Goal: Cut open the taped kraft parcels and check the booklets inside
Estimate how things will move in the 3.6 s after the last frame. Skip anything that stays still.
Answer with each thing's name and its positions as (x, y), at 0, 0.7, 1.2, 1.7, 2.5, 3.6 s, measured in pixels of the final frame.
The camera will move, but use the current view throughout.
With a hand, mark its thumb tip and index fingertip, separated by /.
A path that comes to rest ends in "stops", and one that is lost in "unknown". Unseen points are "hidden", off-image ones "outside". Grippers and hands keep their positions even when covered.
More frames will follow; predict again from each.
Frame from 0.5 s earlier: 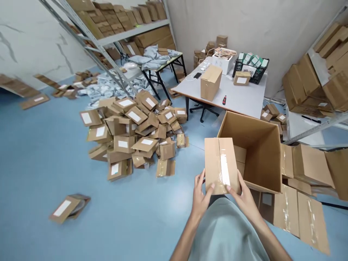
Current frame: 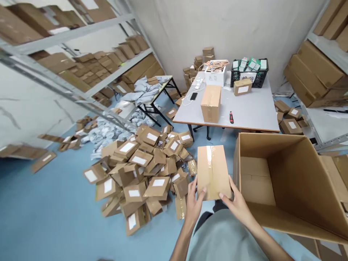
small taped kraft parcel: (213, 172) (215, 106) (223, 88) (220, 89) (219, 92) hidden
left hand: (202, 187)/(196, 174) (210, 119)/(211, 112) (219, 100)/(218, 98) (217, 99)/(217, 100) (217, 123)/(221, 126) outside
right hand: (220, 192)/(226, 174) (216, 119)/(230, 118) (224, 99)/(234, 99) (222, 103)/(226, 102) (217, 127)/(220, 133) outside

